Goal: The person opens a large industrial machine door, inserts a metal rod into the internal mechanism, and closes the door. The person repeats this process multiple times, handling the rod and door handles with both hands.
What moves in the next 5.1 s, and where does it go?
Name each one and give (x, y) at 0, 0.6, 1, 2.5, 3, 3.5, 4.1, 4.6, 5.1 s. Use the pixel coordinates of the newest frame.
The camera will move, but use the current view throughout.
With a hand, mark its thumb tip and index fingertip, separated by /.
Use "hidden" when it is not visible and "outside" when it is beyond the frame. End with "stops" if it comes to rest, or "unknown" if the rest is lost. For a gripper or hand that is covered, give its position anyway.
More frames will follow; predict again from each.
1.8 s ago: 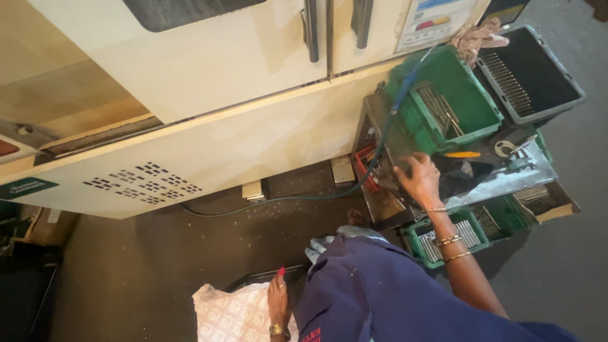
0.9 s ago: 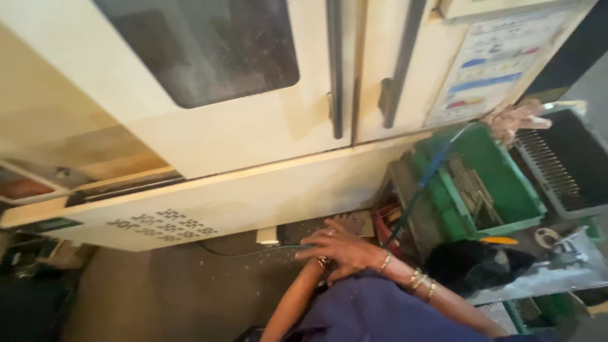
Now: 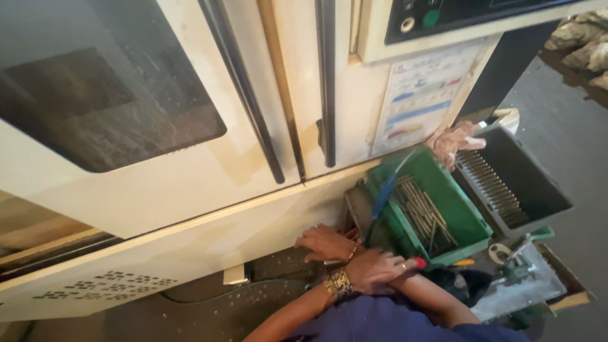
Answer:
cream sliding machine door with window: (143, 119) (143, 119) (137, 108) (150, 129) (157, 134) (149, 138) (129, 90) (128, 89) (88, 115)
plain metal rod: hidden hidden hidden (425, 221) (422, 188) (430, 175) (432, 223) (437, 232) (440, 241)
left hand: (395, 293)/(420, 262) (285, 141)/(239, 126) (263, 112)/(244, 105) (281, 129)/(279, 126) (282, 129)/(280, 127) (279, 131)/(277, 131) (274, 121)/(274, 119) (262, 117)/(256, 118) (221, 138)/(205, 137)
right hand: (309, 259)/(299, 244) (406, 217)/(413, 219) (417, 220)/(416, 220) (413, 228)/(422, 227) (436, 191)/(440, 180) (456, 175)/(450, 167) (428, 220)/(436, 221) (432, 229)/(439, 231) (435, 236)/(442, 233)

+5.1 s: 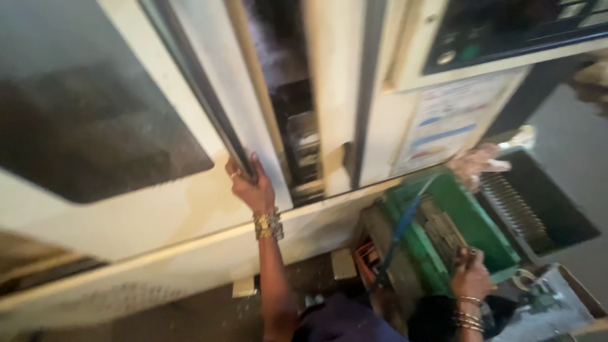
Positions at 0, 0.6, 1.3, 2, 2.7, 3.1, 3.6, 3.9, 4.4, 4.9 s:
cream sliding machine door with window: (119, 128) (23, 202) outside (40, 161) (21, 160) (36, 177) (33, 170) (35, 171) (40, 175) (109, 192)
plain metal rod: (467, 258) (399, 220) (254, 82) (243, 68) (231, 64) (234, 64) (239, 67) (232, 72) stops
shiny machined hollow metal rod: hidden (181, 94) (181, 94) (248, 46) (241, 43) (243, 53) (245, 59) (239, 62) (277, 171) (492, 120)
left hand: (253, 155)/(237, 153) (151, 165)/(146, 165) (129, 170)/(128, 174) (136, 175)/(134, 181) (125, 175)/(124, 181) (124, 177)/(124, 185) (127, 173)/(126, 181) (129, 171)/(127, 177) (147, 175)/(151, 178) (132, 172)/(142, 178)
right hand: (462, 253)/(469, 250) (427, 220)/(419, 225) (254, 71)/(250, 74) (267, 51)/(252, 65) (242, 56)/(245, 54) (239, 73)/(238, 58) (241, 80)/(243, 63) (239, 81)/(244, 62) (275, 180)/(282, 176) (477, 109)/(497, 105)

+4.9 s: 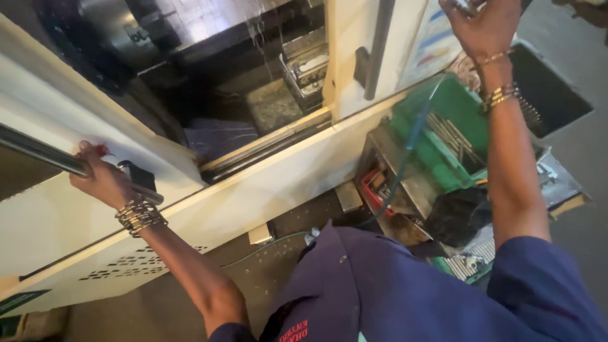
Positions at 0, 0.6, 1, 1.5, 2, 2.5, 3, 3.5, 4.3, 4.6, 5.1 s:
cream sliding machine door with window: (62, 171) (42, 161) (71, 138) (107, 62) (131, 74) (112, 222) stops
shiny machined hollow metal rod: (465, 8) outside (391, 83) (357, 165) (336, 180) (317, 190) (252, 212) (232, 241) (210, 252) (205, 264) (210, 252)
left hand: (82, 145)/(97, 150) (85, 149)/(98, 154) (148, 119)/(153, 126) (239, 87)/(239, 93) (264, 82)/(257, 77) (299, 164)/(259, 146) (252, 218)/(227, 212) (235, 245)/(211, 239) (195, 276)/(156, 255) (184, 272)/(144, 256) (186, 265)/(147, 246)
right hand: (449, 11)/(470, 3) outside (384, 94)/(393, 65) (361, 170)/(361, 166) (340, 184)/(334, 178) (323, 192)/(317, 186) (259, 215)/(251, 208) (239, 232)/(230, 227) (222, 256)/(221, 241) (218, 276)/(215, 249) (222, 255)/(232, 237)

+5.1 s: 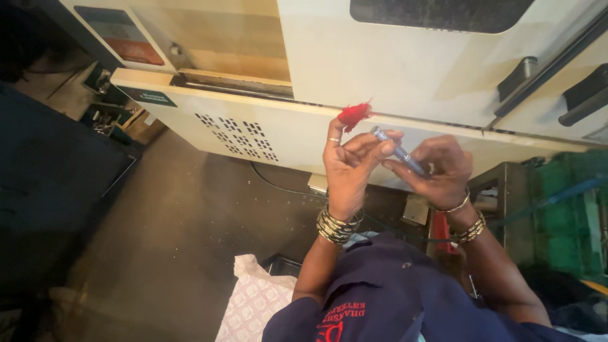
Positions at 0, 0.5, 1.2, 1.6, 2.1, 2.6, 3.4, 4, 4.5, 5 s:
shiny machined hollow metal rod: (399, 152) (404, 149) (387, 138) (426, 158) (392, 164) (417, 164) (315, 155) (310, 161) (314, 163) (282, 181)
blue air blow gun with hose: (573, 192) (573, 192) (573, 192) (573, 192) (573, 192) (591, 160) (401, 198) (374, 196) (377, 195) (412, 191)
left hand: (390, 145)/(364, 109) (394, 144)/(371, 110) (392, 145)/(364, 109) (425, 169)/(412, 156) (426, 154)/(433, 140) (416, 138)/(438, 132) (304, 138)/(310, 129) (300, 144)/(310, 130) (299, 144)/(312, 130) (287, 156)/(299, 150)
right hand: (392, 165)/(420, 156) (397, 161)/(422, 155) (393, 161)/(394, 141) (428, 163)/(424, 126) (406, 176)/(404, 161) (546, 154)/outside (391, 220)/(384, 205) (365, 220)/(363, 211) (366, 218)/(366, 207) (397, 209)/(395, 198)

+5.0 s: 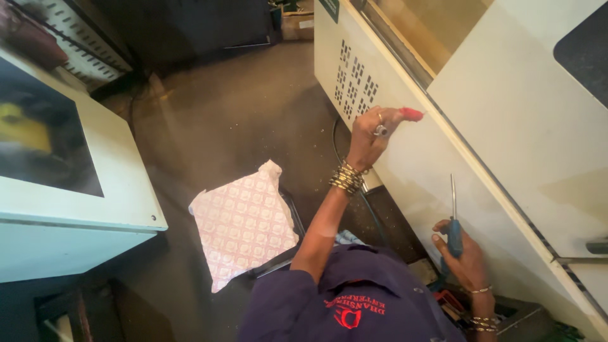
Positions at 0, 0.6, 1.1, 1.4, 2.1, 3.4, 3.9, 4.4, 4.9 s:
shiny machined hollow metal rod: (379, 130) (370, 122) (415, 133) (420, 133) (396, 128) (395, 120) (462, 171) outside outside
blue air blow gun with hose: (454, 237) (459, 229) (455, 220) (459, 222) (450, 222) (447, 221) outside outside outside
left hand: (403, 114)/(414, 117) (375, 101)/(406, 106) (436, 123)/(447, 115) (435, 125)/(442, 114) (390, 99)/(412, 94) (399, 103)/(407, 90) (484, 163)/(489, 170) outside outside
right hand: (434, 236)/(438, 227) (438, 227)/(447, 211) (434, 221)/(440, 201) (439, 225)/(440, 203) (428, 235)/(426, 204) (425, 225)/(440, 207) outside outside outside

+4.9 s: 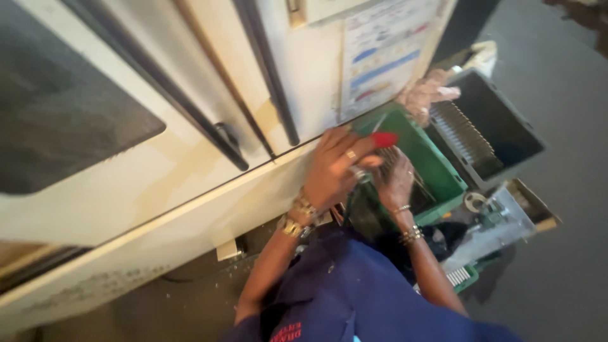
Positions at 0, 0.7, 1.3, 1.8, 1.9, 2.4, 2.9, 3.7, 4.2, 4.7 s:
shiny machined hollow metal rod: (359, 174) (346, 146) (356, 153) (363, 173) (355, 178) (337, 230) (344, 267) (350, 271) (361, 251) (360, 240)
blue air blow gun with hose: (373, 151) (361, 161) stops
small metal plug gauge: hidden hidden hidden hidden (364, 176) (343, 224) (353, 265) (362, 264) (379, 244) (379, 234)
left hand: (375, 164)/(372, 145) (344, 144)/(357, 118) (368, 158)/(358, 136) (364, 172)/(364, 157) (356, 174)/(357, 165) (345, 228)/(339, 205) (355, 265)/(341, 237) (361, 271)/(343, 238) (371, 249)/(363, 239) (374, 239)/(355, 214)
right hand: (373, 168)/(394, 149) (373, 175)/(380, 170) (361, 185)/(359, 159) (359, 188)/(362, 163) (362, 192)/(379, 162) (352, 227)/(348, 214) (361, 268)/(364, 260) (370, 264)/(373, 254) (389, 249)/(393, 239) (393, 244)/(389, 225)

